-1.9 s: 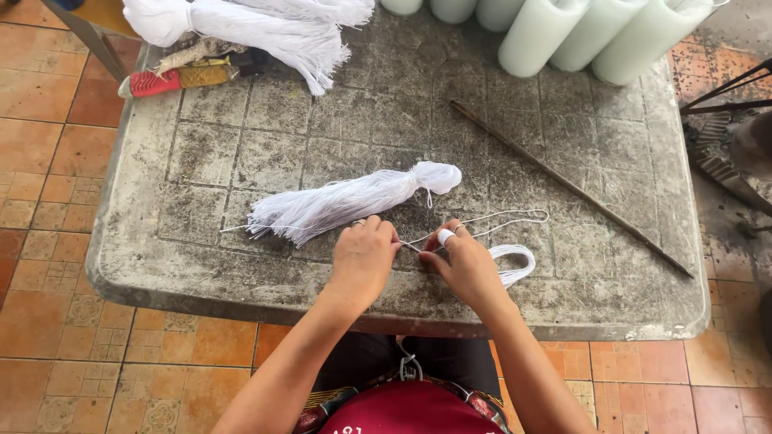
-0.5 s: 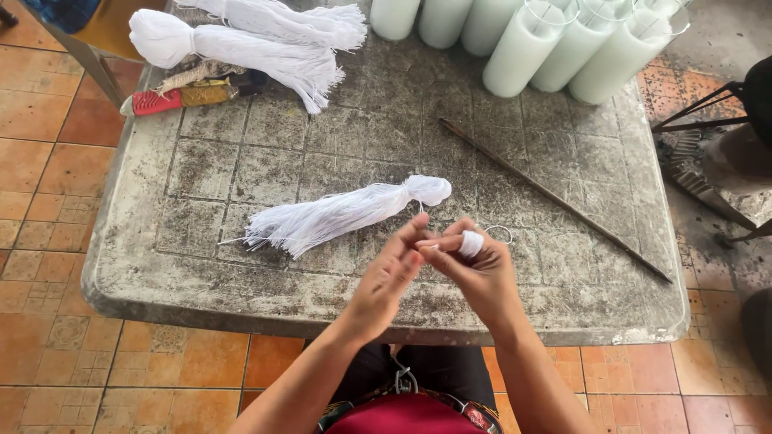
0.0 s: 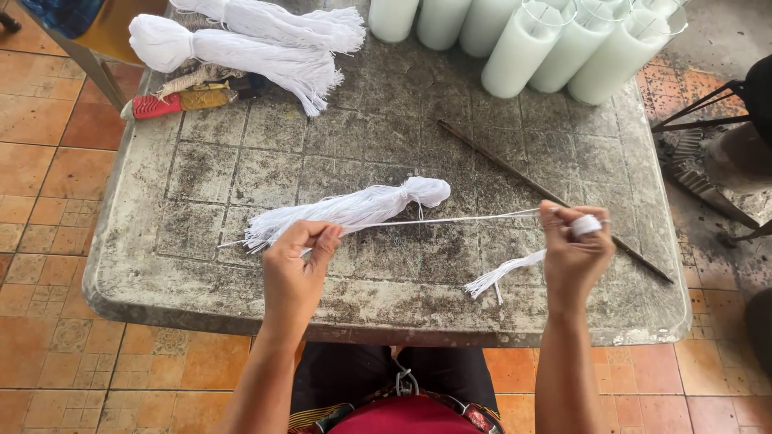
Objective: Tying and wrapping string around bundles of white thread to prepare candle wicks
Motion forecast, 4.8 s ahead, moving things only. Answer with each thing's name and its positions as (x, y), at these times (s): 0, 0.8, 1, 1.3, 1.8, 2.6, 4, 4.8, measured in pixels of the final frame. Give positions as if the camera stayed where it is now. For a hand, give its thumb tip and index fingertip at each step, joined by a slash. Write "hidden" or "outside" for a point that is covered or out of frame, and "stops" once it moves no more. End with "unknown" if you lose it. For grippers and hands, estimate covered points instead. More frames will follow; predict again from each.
small bunch of knotted white wicks: (537, 257) (472, 258) (464, 273) (459, 273) (459, 273) (447, 287) (446, 274) (458, 266)
single white string: (440, 219) (397, 276) (373, 281) (386, 270) (444, 255) (441, 253) (445, 246) hidden
left hand: (339, 230)/(343, 236) (421, 288)/(424, 292) (425, 271)/(424, 263) (440, 279)/(439, 277) (436, 255)/(432, 260) (430, 251)/(431, 249) (428, 246)/(427, 244) (464, 283)/(458, 257)
right hand: (538, 209)/(542, 219) (413, 282)/(411, 274) (444, 272)/(445, 268) (440, 258)/(444, 253) (442, 262)/(447, 260) (453, 243)/(443, 252) (457, 247)/(456, 261) (503, 230)/(467, 208)

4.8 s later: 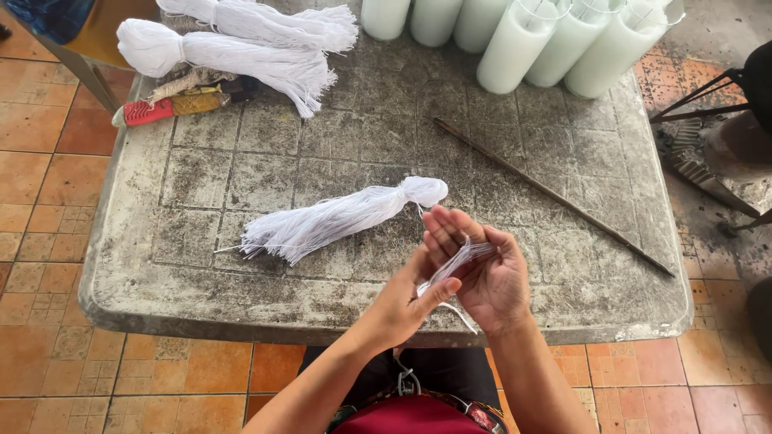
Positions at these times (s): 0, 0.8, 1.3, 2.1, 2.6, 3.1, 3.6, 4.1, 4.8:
small bunch of knotted white wicks: (451, 265) (492, 248) (516, 400) (517, 277) (496, 264) (498, 260) (468, 255) (512, 240) (477, 239)
single white string: hidden (411, 219) (462, 355) (427, 249) (416, 249) (413, 247) (483, 233) (438, 251) (419, 242)
left hand: (456, 283)/(451, 256) (392, 213)/(400, 208) (404, 221)/(418, 202) (346, 252)/(348, 249) (351, 253)/(342, 253) (342, 268)/(331, 265) (417, 260)/(441, 248) (398, 243)/(397, 250) (419, 252)/(409, 232)
right hand: (496, 227)/(459, 205) (417, 242)/(425, 239) (444, 314)/(447, 303) (499, 223)/(505, 214) (414, 263)/(422, 261) (418, 265)/(426, 256) (417, 263)/(417, 255) (477, 247)/(484, 240) (431, 244)/(428, 241)

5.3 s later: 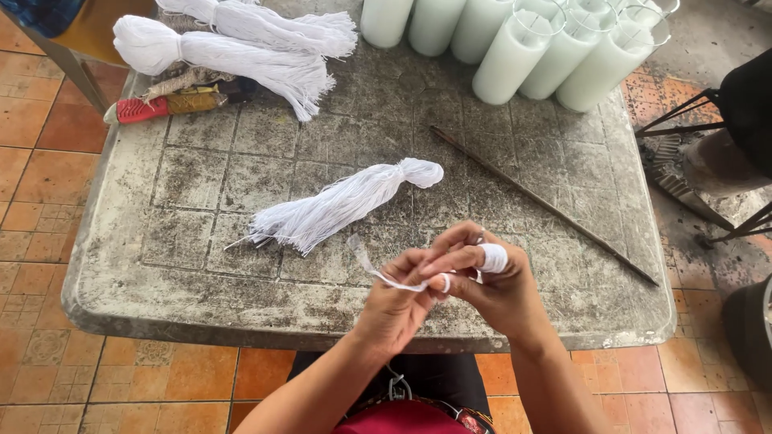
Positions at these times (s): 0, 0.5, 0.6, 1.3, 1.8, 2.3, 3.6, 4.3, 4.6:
small bunch of knotted white wicks: (491, 258) (470, 270) (474, 267) (456, 286) (458, 290) (454, 291) (456, 290) (465, 272) (460, 268)
single white string: (392, 281) (403, 293) (374, 301) (455, 265) (438, 263) (438, 267) (432, 259) (454, 238) hidden
left hand: (429, 269)/(435, 264) (472, 307)/(471, 318) (471, 299)/(465, 301) (457, 265)/(456, 257) (444, 262)/(443, 262) (447, 262)/(447, 263) (418, 252)/(412, 236) (437, 270)/(445, 250) (455, 245)/(461, 243)
right hand: (430, 276)/(431, 269) (458, 245)/(462, 242) (458, 241)/(464, 239) (464, 257)/(462, 264) (458, 250)/(450, 261) (460, 248)/(448, 261) (440, 261)/(437, 257) (449, 264)/(441, 242) (442, 271)/(438, 267)

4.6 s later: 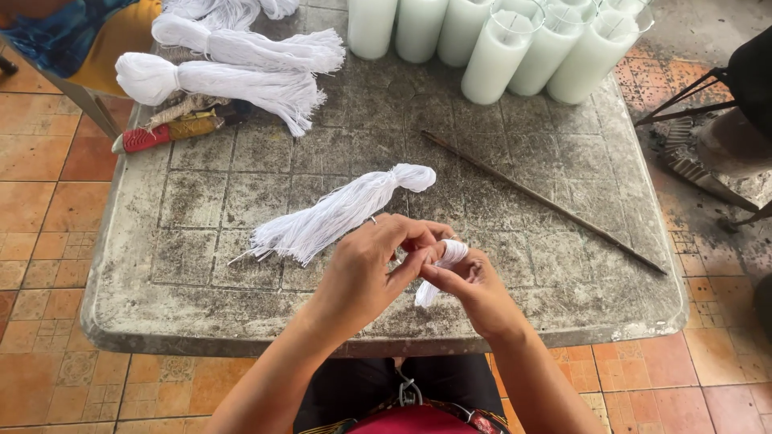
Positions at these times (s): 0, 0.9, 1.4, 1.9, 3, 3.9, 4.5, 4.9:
large tied bundle of white thread: (341, 211) (341, 211) (333, 223) (328, 233) (325, 234) (316, 228) (311, 220) (311, 220)
small bunch of knotted white wicks: (439, 271) (476, 264) (489, 256) (484, 267) (488, 268) (593, 380) (489, 255) (477, 254)
single white string: hidden hidden hidden hidden hidden (567, 340) (432, 242) (399, 268)
left hand: (424, 250)/(428, 247) (436, 270)/(439, 283) (377, 231)/(384, 211) (371, 255)/(379, 227) (371, 251)/(375, 226) (390, 215)/(397, 201) (377, 262)/(391, 248) (336, 271)/(334, 266)
right hand: (421, 276)/(419, 272) (550, 224)/(529, 224) (467, 223)/(462, 220) (412, 232)/(409, 225) (412, 232)/(408, 231) (486, 303)/(498, 303) (479, 209)/(491, 209) (415, 267)/(422, 253)

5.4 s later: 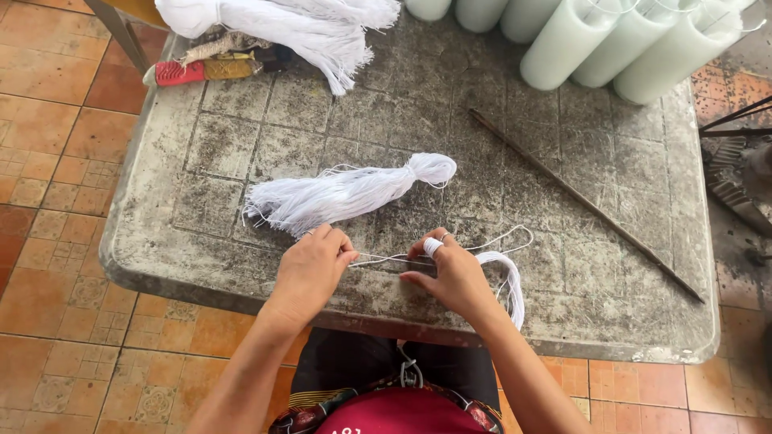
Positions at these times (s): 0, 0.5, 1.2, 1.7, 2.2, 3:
small bunch of knotted white wicks: (504, 263) (489, 279) (480, 266) (474, 268) (541, 268) (526, 253)
single white string: (416, 257) (488, 247) (431, 252) (430, 258) (476, 241) (468, 227)
left hand: (357, 259)/(345, 259) (391, 253)/(384, 254) (434, 260)/(427, 249) (425, 250)/(424, 254) (400, 254)/(416, 259) (398, 226)/(395, 229)
right hand: (406, 280)/(410, 260) (393, 277)/(392, 269) (429, 263)/(431, 255) (424, 261)/(425, 258) (543, 215)/(547, 217) (540, 227)/(543, 232)

